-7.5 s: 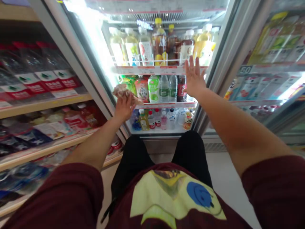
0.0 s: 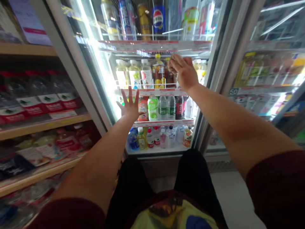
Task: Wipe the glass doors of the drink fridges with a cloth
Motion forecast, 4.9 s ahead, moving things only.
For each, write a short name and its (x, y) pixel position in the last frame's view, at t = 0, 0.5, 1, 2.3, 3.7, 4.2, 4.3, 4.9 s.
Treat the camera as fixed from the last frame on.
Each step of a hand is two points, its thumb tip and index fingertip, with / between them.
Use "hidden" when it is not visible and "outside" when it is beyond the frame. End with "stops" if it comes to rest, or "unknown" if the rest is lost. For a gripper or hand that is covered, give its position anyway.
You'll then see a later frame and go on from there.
beige patterned cloth: (175, 64) (184, 73) (186, 77) (186, 70) (181, 74) (178, 79) (173, 95) (173, 83)
right hand: (174, 71)/(167, 63) (181, 84)/(178, 71) (188, 83)/(182, 73) (181, 81)/(173, 73) (179, 86)/(171, 78) (178, 90)/(168, 80) (175, 99)/(163, 96) (175, 91)/(163, 87)

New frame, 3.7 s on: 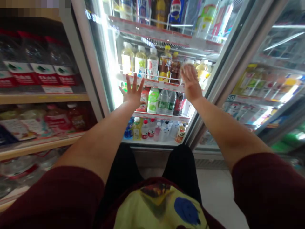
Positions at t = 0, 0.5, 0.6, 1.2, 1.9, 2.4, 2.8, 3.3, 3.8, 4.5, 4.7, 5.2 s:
beige patterned cloth: (188, 71) (183, 75) (176, 90) (178, 78) (178, 81) (178, 78) (171, 70) (163, 72) (169, 67) (169, 76) (178, 68) (179, 75)
left hand: (145, 104)/(143, 78) (145, 103)/(142, 78) (145, 104)/(142, 79) (144, 103)/(142, 79) (143, 104)/(142, 80) (142, 103)/(141, 80) (141, 103)/(141, 81) (151, 78)/(146, 46) (147, 78)/(143, 56) (147, 79)/(141, 60) (145, 81)/(141, 66) (144, 91)/(142, 79)
right hand: (184, 83)/(177, 73) (181, 86)/(174, 74) (177, 95)/(166, 90) (178, 87)/(168, 81) (176, 87)/(167, 80) (178, 85)/(167, 79) (171, 79)/(161, 68) (165, 78)/(153, 72) (168, 74)/(156, 64) (169, 82)/(159, 75) (176, 78)/(166, 69) (173, 86)/(167, 75)

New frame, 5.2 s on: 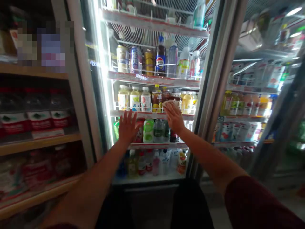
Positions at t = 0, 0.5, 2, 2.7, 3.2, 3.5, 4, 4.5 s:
beige patterned cloth: (170, 106) (159, 127) (134, 120) (136, 134) (132, 125) (141, 111) (142, 121) (143, 129)
left hand: (140, 124)/(137, 113) (163, 136)/(163, 123) (143, 129)/(141, 117) (139, 143)/(143, 135) (137, 131)/(139, 121) (146, 121)/(146, 108) (142, 129)/(146, 116) (144, 137)/(148, 127)
right hand: (166, 116)/(160, 108) (170, 119)/(170, 107) (165, 128)/(171, 110) stops

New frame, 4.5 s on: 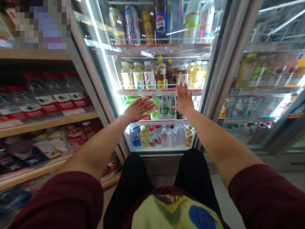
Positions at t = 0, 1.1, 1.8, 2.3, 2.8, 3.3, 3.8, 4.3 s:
beige patterned cloth: (147, 105) (142, 72) (145, 104) (142, 113) (132, 113) (141, 112) (152, 102) (153, 91)
left hand: (149, 112)/(153, 103) (149, 83)/(148, 68) (146, 108)/(148, 98) (144, 119)/(149, 111) (138, 118)/(135, 108) (145, 117)/(143, 108) (156, 110)/(158, 100) (158, 100)/(158, 88)
right hand: (169, 105)/(176, 84) (170, 105)/(177, 85) (169, 105)/(176, 85) (169, 105)/(176, 85) (170, 106)/(175, 86) (171, 106)/(175, 86) (170, 106)/(175, 87) (172, 109)/(174, 92)

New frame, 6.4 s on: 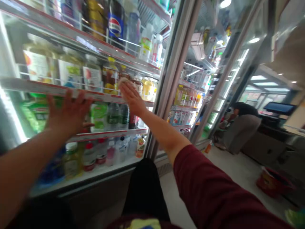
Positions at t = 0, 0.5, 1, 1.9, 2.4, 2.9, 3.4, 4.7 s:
beige patterned cloth: (125, 86) (130, 97) (140, 91) (139, 100) (139, 98) (139, 94) (137, 94) (136, 91)
right hand: (126, 95)/(120, 85) (131, 105)/(122, 93) (139, 101)/(133, 90) (136, 108)/(130, 102) (135, 106)/(130, 101) (134, 105)/(129, 99) (132, 105)/(126, 99) (136, 103)/(128, 93)

